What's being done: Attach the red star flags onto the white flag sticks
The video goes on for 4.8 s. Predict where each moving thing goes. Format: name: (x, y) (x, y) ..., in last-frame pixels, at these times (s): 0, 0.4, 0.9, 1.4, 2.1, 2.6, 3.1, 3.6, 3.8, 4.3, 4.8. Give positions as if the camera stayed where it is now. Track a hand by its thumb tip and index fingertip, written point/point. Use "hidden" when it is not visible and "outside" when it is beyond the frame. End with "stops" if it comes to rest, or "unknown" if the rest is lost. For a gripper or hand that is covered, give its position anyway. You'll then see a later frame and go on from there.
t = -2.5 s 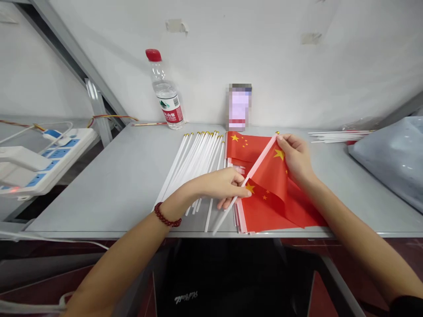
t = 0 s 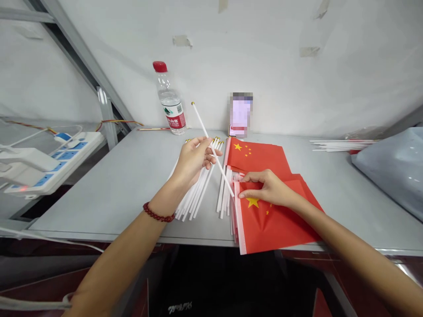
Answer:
red star flag: (278, 216) (276, 213) (276, 214) (275, 210) (272, 210) (279, 216) (281, 220) (281, 220) (281, 219) (282, 221) (279, 225)
white gold-tipped flag stick: (213, 150) (214, 147) (209, 138) (211, 137) (211, 135) (217, 147) (223, 146) (224, 146) (223, 145) (223, 142) (235, 161)
left hand: (213, 138)/(212, 142) (217, 139)/(221, 147) (220, 139)/(218, 144) (221, 139)/(219, 146) (220, 138)/(219, 143) (225, 141)/(225, 154) (237, 151)/(229, 162) (238, 154)/(230, 162) (238, 154)/(230, 162) (239, 153)/(231, 162) (243, 169)/(243, 169)
right hand: (238, 196)/(240, 189) (241, 190)/(239, 191) (240, 189)/(248, 196) (243, 182)/(240, 186) (248, 171)/(250, 176) (244, 196)/(242, 195) (246, 199)/(246, 203) (246, 198)/(248, 203) (245, 198)/(248, 203) (244, 197)/(247, 200) (243, 193)/(249, 201)

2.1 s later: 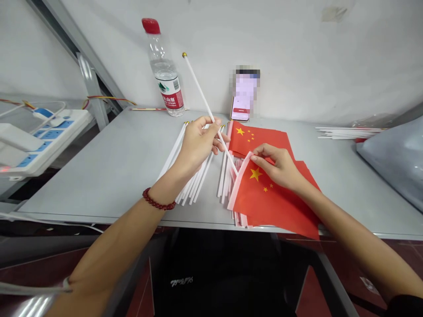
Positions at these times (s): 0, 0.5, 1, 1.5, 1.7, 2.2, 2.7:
red star flag: (274, 196) (282, 202) (283, 206) (283, 206) (283, 205) (284, 207) (282, 212)
white gold-tipped flag stick: (211, 115) (218, 130) (225, 129) (225, 129) (225, 128) (225, 124) (238, 145)
left hand: (222, 119)/(221, 126) (227, 123)/(227, 138) (240, 135)/(231, 147) (241, 138)/(232, 147) (241, 138)/(232, 147) (243, 137)/(233, 146) (247, 154)/(246, 154)
right hand: (251, 156)/(253, 162) (245, 182)/(244, 181) (247, 185)/(247, 189) (247, 185)/(249, 189) (247, 185)/(250, 189) (246, 184)/(249, 187) (245, 180)/(251, 187)

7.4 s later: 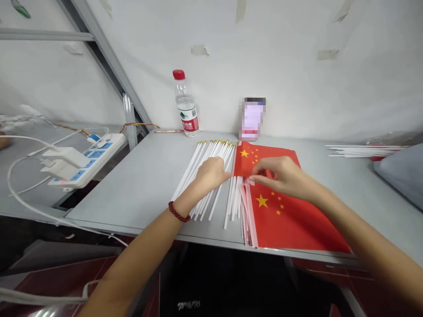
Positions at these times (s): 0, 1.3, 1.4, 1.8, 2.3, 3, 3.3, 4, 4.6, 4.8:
red star flag: (294, 217) (289, 226) (290, 228) (291, 228) (292, 229) (294, 228) (292, 228) (292, 225) (291, 222) (298, 234)
white gold-tipped flag stick: hidden (229, 142) (232, 146) (234, 148) (235, 148) (232, 152) (233, 153) (229, 134) (243, 171) (238, 185)
left hand: (225, 175)/(220, 175) (239, 147)/(238, 157) (242, 150)/(239, 160) (245, 152)/(240, 163) (245, 152)/(241, 162) (240, 151)/(238, 160) (241, 151)/(239, 161) (240, 145)/(241, 154) (251, 161)/(251, 155) (226, 140)/(217, 125)
right hand: (250, 180)/(252, 178) (246, 201)/(247, 206) (246, 207)/(245, 209) (246, 207)/(247, 209) (248, 205)/(247, 208) (249, 198)/(250, 204) (248, 199)/(248, 204) (250, 190)/(250, 198) (250, 187)/(253, 195) (249, 202)/(256, 210)

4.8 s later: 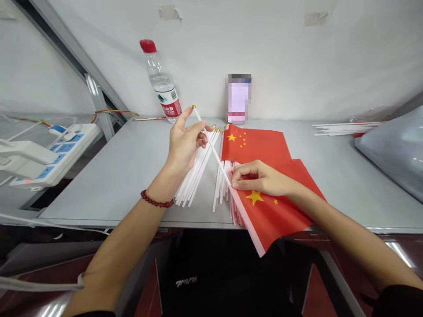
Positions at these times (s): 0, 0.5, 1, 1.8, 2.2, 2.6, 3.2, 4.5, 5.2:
red star flag: (279, 210) (274, 195) (275, 194) (261, 149) (255, 145) stops
white gold-tipped flag stick: (223, 170) (235, 194) (241, 210) (228, 156) (218, 166) (218, 166) (218, 166) hidden hidden
red star flag: hidden hidden hidden (279, 196) (279, 196) (278, 196) (279, 196) (277, 206) (278, 208)
white gold-tipped flag stick: hidden hidden hidden hidden hidden (207, 170) (208, 142) (218, 137) (218, 138)
left hand: (208, 123)/(197, 107) (236, 155)/(234, 140) (237, 152)/(241, 145) (233, 160)/(225, 171) (218, 150)/(210, 159) (212, 161)/(207, 161) (208, 137)/(207, 142) (226, 135)/(224, 138) (227, 138)/(224, 141)
right hand: (233, 185)/(240, 192) (237, 159)/(240, 169) (239, 161)/(242, 169) (270, 132)/(270, 129) (243, 178)/(245, 166) (244, 181)/(246, 169) (246, 175)/(250, 174) (239, 191)/(241, 194) (238, 190)/(243, 195)

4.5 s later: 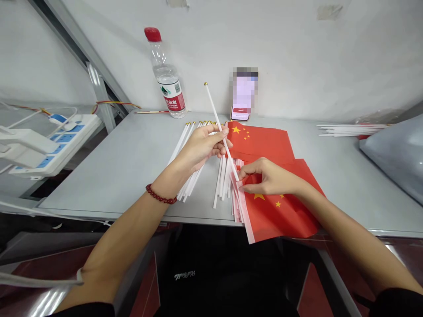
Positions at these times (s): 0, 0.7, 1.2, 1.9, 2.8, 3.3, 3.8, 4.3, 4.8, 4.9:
white gold-tipped flag stick: (222, 133) (222, 134) (222, 138) (220, 139) (217, 130) (213, 130) (220, 138) (222, 138) (219, 132) (218, 131)
left hand: (231, 130)/(228, 134) (231, 134)/(228, 136) (231, 134)/(226, 139) (233, 132)/(221, 139) (231, 128)/(228, 135) (227, 126)/(223, 135) (233, 131)/(228, 141) (236, 133)/(229, 143) (234, 129)/(229, 138) (234, 127)/(229, 137)
right hand: (241, 188)/(244, 191) (240, 187)/(245, 192) (239, 184)/(246, 191) (238, 183)/(248, 190) (239, 178)/(254, 184) (238, 184)/(246, 189) (243, 188)/(246, 191) (242, 189)/(245, 192) (243, 187)/(244, 189) (242, 186)/(245, 189)

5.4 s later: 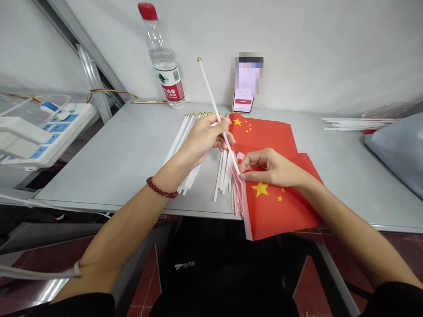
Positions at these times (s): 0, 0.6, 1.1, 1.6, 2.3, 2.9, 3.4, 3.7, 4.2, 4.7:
red star flag: (283, 200) (283, 192) (285, 196) (286, 191) (276, 180) (263, 139) (262, 134) stops
white gold-tipped flag stick: (219, 119) (226, 127) (227, 148) (239, 155) (243, 196) (222, 154) (221, 157) stops
red star flag: hidden hidden hidden hidden hidden (281, 189) (282, 190) (281, 191) (281, 196) (283, 201)
white gold-tipped flag stick: hidden hidden hidden hidden hidden hidden hidden (208, 158) (216, 120) (219, 114)
left hand: (235, 117)/(231, 127) (242, 130)/(236, 138) (214, 112)/(199, 85) (233, 129)/(219, 94) (253, 159)/(259, 149) (234, 135)/(226, 149) (211, 146)/(209, 146) (213, 148)/(206, 148) (220, 114)/(219, 116) (233, 113)/(229, 121)
right hand: (241, 178)/(246, 180) (242, 163)/(247, 168) (242, 174)/(247, 177) (243, 165)/(249, 170) (256, 136)/(258, 144) (284, 120)/(284, 120) (247, 176)/(250, 167) (247, 174)/(252, 171) (240, 166)/(245, 166) (241, 181)/(253, 182)

